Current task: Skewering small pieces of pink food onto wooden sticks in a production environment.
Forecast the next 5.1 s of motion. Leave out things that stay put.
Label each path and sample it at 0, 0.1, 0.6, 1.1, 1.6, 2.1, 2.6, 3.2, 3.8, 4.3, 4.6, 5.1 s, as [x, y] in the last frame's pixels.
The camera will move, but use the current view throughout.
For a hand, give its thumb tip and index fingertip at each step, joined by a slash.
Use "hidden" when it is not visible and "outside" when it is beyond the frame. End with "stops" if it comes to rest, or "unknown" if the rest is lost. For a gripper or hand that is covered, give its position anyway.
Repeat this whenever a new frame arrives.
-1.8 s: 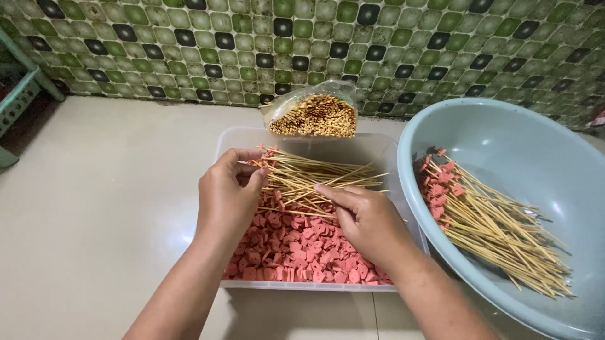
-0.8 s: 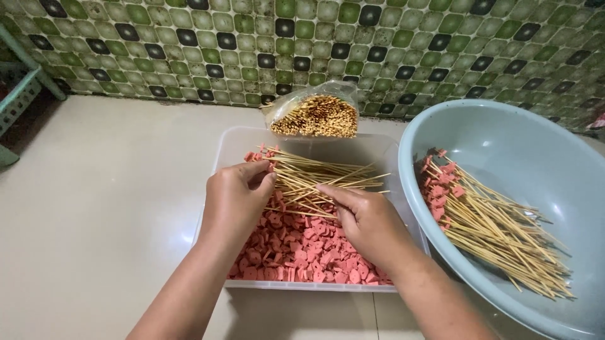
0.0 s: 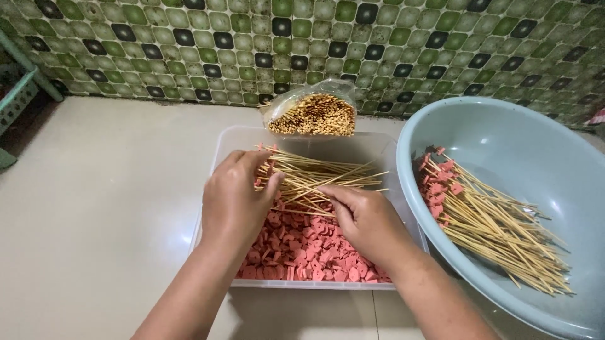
thin wooden skewer: hidden hidden hidden hidden hidden hidden [329, 191] [341, 181] [340, 183] [339, 187] [337, 187] [333, 184]
left hand: [274, 178]/[268, 161] [286, 182]/[285, 167] [280, 177]/[279, 178] [285, 133]/[281, 141] [278, 129]/[277, 134] [324, 141]/[324, 139] [369, 269]/[361, 272] [343, 265]/[353, 263] [322, 248]/[328, 247] [323, 249]/[326, 239] [324, 243]/[330, 235] [323, 234]/[330, 233]
right hand: [340, 205]/[318, 192] [338, 205]/[320, 198] [333, 203]/[321, 191] [336, 206]/[325, 195] [337, 204]/[325, 191] [340, 199]/[326, 188] [339, 192]/[329, 176] [348, 189]/[335, 182] [346, 191]/[333, 184] [345, 191]/[331, 187] stops

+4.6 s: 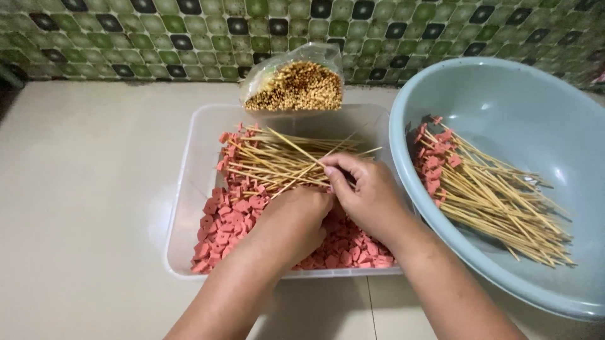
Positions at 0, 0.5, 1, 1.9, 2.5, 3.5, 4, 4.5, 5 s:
left hand: [315, 226]/[320, 217] [313, 216]/[320, 215] [326, 253]/[323, 229] [329, 246]/[321, 228] [314, 222]/[327, 215] [318, 227]/[323, 215] [315, 226]/[323, 225] [314, 230]/[319, 228] [318, 230]/[322, 229]

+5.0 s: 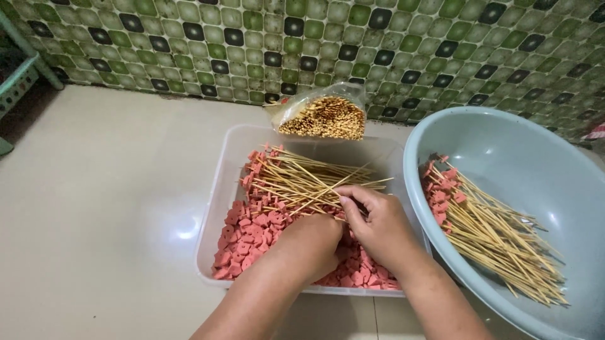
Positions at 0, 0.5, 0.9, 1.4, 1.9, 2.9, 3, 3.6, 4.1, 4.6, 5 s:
left hand: [331, 250]/[334, 250] [331, 250]/[333, 250] [334, 248]/[334, 248] [334, 250]/[336, 249] [360, 284]/[335, 261] [299, 261]/[320, 251] [307, 262]/[332, 242] [299, 255]/[327, 244] [285, 268]/[298, 275] [291, 268]/[308, 259] [286, 254]/[310, 257]

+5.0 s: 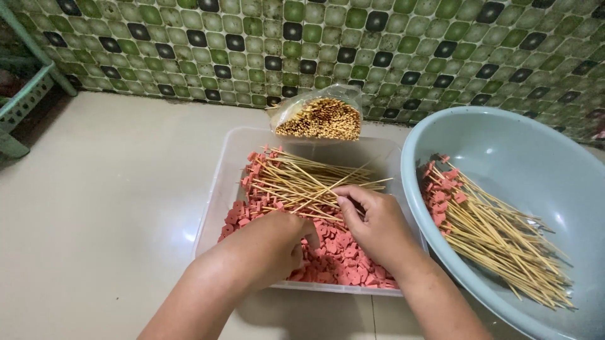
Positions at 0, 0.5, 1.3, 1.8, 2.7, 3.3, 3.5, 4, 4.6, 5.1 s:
thin wooden skewer: [335, 193] [335, 192] [353, 207] [355, 211] [346, 203] [341, 214] [339, 209] stops
small pink food slice: hidden [309, 214] [294, 200] [293, 196] [291, 193] [271, 177] [269, 177] [272, 182] stops
left hand: [284, 251]/[308, 255] [302, 226]/[313, 213] [289, 209]/[294, 198] [287, 206]/[295, 195] [285, 207]/[289, 193] [275, 190]/[265, 168] [274, 190]/[266, 172] [270, 191]/[268, 177] [267, 191]/[268, 176] [264, 193]/[270, 173]
right hand: [344, 203]/[336, 193] [342, 200]/[329, 195] [347, 210]/[335, 209] [349, 215]/[337, 214] [346, 217]/[328, 211] [345, 222]/[325, 211] [344, 221]/[325, 208] stops

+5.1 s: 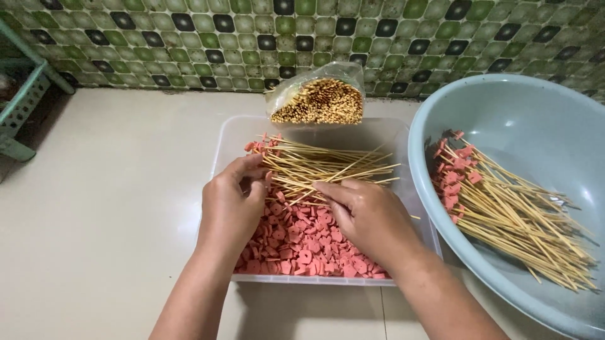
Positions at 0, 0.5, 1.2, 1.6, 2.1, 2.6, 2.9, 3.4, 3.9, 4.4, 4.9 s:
thin wooden skewer: hidden hidden hidden hidden hidden hidden hidden [327, 158] [334, 172] [341, 163] [348, 160]
left hand: [254, 183]/[260, 161] [258, 189]/[268, 162] [269, 180]/[274, 151] [292, 167]/[296, 166] [280, 115]/[272, 106] [276, 113]/[275, 114] [272, 101]/[272, 110] [348, 181]/[342, 181] [351, 242]/[349, 238] [341, 245]/[354, 250] [334, 237]/[336, 241]
right hand: [336, 204]/[316, 192] [337, 197]/[318, 185] [334, 198]/[319, 189] [338, 192]/[328, 170] [341, 190]/[332, 179] [340, 195]/[332, 188] [341, 196]/[332, 191] [352, 153]/[333, 141] [341, 184]/[330, 184] [348, 177]/[337, 171] [352, 173]/[341, 168]

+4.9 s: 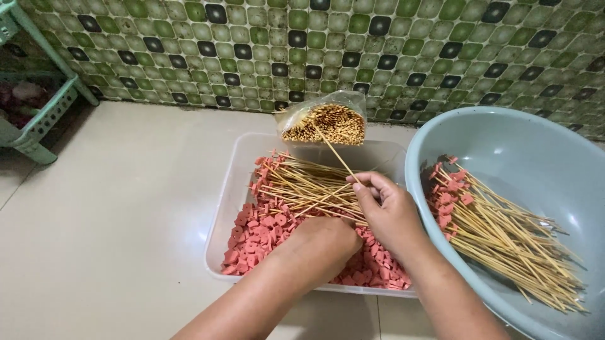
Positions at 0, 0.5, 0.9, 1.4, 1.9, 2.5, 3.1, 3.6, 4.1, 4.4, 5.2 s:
thin wooden skewer: [354, 177] [342, 184] [338, 190] [335, 190] [336, 192] [336, 192] [332, 195] hidden hidden hidden hidden
small pink food slice: hidden hidden [286, 169] [280, 160] [279, 158] [285, 158] hidden hidden hidden hidden hidden
left hand: [339, 248]/[340, 252] [310, 195]/[313, 194] [283, 166]/[282, 168] [275, 161]/[275, 167] [270, 160]/[272, 164] [277, 166]/[279, 159] [319, 197]/[323, 191] [314, 162]/[312, 161] [315, 126]/[311, 129] [320, 135]/[313, 133] [325, 132]/[324, 136]
right hand: [357, 189]/[348, 183] [354, 194]/[335, 182] [351, 201]/[329, 187] [350, 203]/[329, 189] [353, 208]/[329, 192] [353, 208]/[329, 191] [344, 207]/[330, 200] [344, 200]/[338, 186] [345, 204]/[340, 201] [345, 204]/[336, 197] [345, 208]/[337, 197]

